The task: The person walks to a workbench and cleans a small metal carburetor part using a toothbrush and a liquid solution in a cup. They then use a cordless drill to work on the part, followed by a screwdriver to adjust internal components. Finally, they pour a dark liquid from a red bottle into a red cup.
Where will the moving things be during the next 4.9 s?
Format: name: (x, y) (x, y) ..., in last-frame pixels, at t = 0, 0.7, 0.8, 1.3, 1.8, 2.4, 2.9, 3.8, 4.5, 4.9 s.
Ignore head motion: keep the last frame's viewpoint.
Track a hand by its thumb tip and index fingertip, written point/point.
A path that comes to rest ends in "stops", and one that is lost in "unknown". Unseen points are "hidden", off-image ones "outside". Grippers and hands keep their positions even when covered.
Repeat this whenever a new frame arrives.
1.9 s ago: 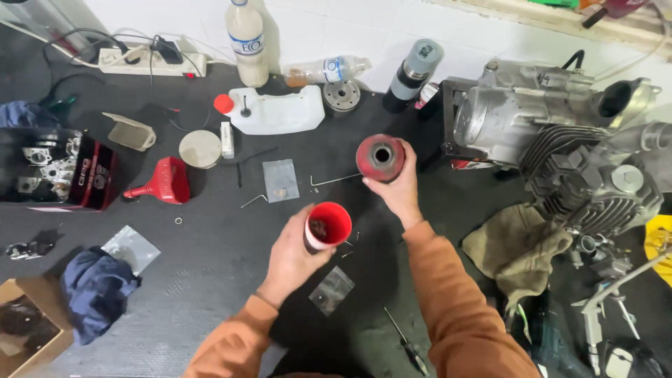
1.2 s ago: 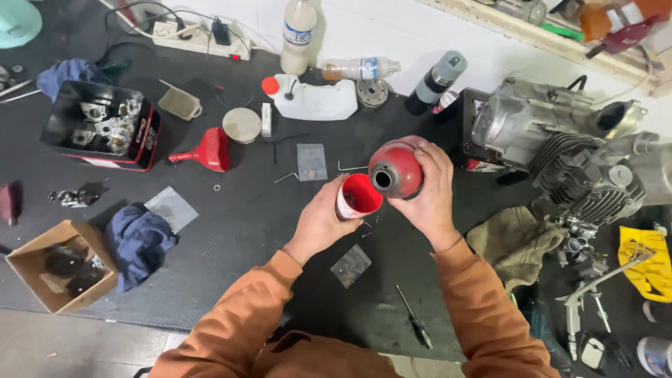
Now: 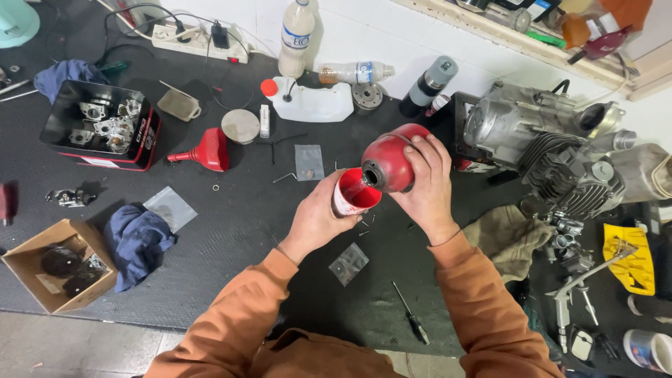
red bottle: (397, 159) (399, 159) (397, 160) (384, 158) (373, 157) (372, 158) (370, 160) (377, 154) (386, 145) (382, 151)
red cup with white label: (356, 192) (360, 193) (358, 194) (346, 194) (336, 195) (333, 198) (334, 199) (337, 195) (344, 188) (342, 186)
left hand: (359, 219)/(347, 170) (363, 220)/(351, 171) (362, 220)/(348, 171) (350, 221)/(334, 171) (340, 222)/(321, 171) (339, 224)/(320, 174) (340, 225)/(321, 175) (342, 221)/(324, 171) (347, 213)/(332, 164) (347, 209)/(331, 162)
right hand: (385, 183)/(408, 149) (390, 184)/(408, 153) (390, 185)/(408, 154) (380, 182)/(392, 151) (370, 181)/(379, 150) unknown

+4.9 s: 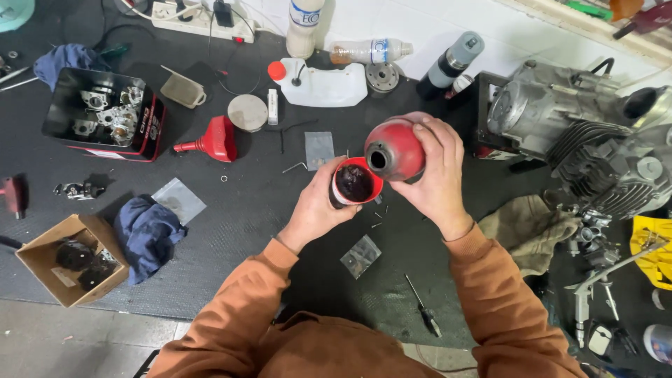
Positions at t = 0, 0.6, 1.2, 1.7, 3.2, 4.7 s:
red bottle: (399, 147) (428, 133) (427, 128) (427, 126) (427, 126) hidden
red cup with white label: (355, 184) (347, 198) (335, 200) (333, 200) (362, 206) hidden
left hand: (359, 207)/(342, 157) (347, 218)/(338, 178) (335, 220)/(325, 184) (335, 222)/(323, 179) (381, 284)/(381, 213) (643, 373)/(648, 368)
right hand: (391, 177)/(416, 128) (412, 149)/(448, 120) (412, 139)/(447, 122) (366, 164)/(369, 150) (413, 339)/(434, 308) outside

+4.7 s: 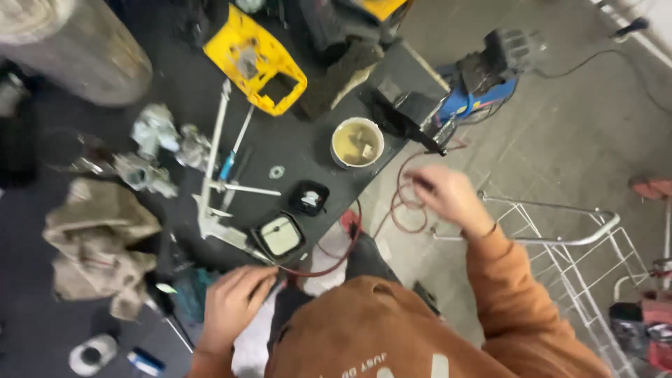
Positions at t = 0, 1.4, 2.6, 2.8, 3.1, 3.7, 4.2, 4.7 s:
flat silver carburetor part: (365, 151) (366, 140) (371, 134) (370, 137) (371, 138) (354, 146) (355, 152) (357, 150)
left hand: (272, 283)/(272, 274) (336, 237)/(329, 228) (369, 146)/(365, 136) (376, 150)/(361, 127) (374, 151)/(363, 127) (354, 152)/(347, 144) (356, 157)/(348, 151) (358, 157)/(351, 150)
right hand: (413, 189)/(407, 176) (376, 136)/(368, 130) (381, 137)/(373, 123) (383, 141)/(380, 128) (383, 141)/(377, 127) (378, 148)/(372, 145) (368, 146)/(366, 143) (368, 145)/(359, 141)

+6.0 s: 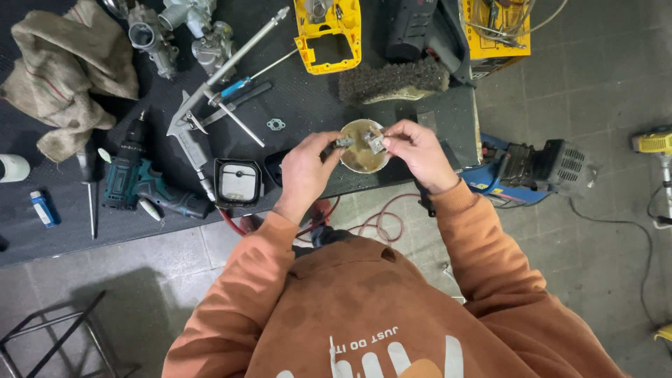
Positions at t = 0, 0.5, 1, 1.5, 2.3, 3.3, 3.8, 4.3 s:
flat silver carburetor part: (342, 143) (347, 140) (343, 143) (351, 139) (337, 142) (334, 142) (349, 146) (365, 152)
left hand: (343, 151)/(341, 137) (343, 150)/(344, 135) (342, 151)/(341, 137) (348, 147)/(349, 132) (334, 150)/(331, 137) (332, 150)/(329, 137) (340, 154)/(339, 140) (364, 165)/(370, 150)
right hand: (386, 142)/(383, 138) (370, 154)/(374, 142) (372, 155)/(371, 144) (382, 136)/(383, 126) (357, 154)/(363, 158) (364, 147)/(364, 138) (384, 141)/(374, 137) (374, 141)/(365, 143)

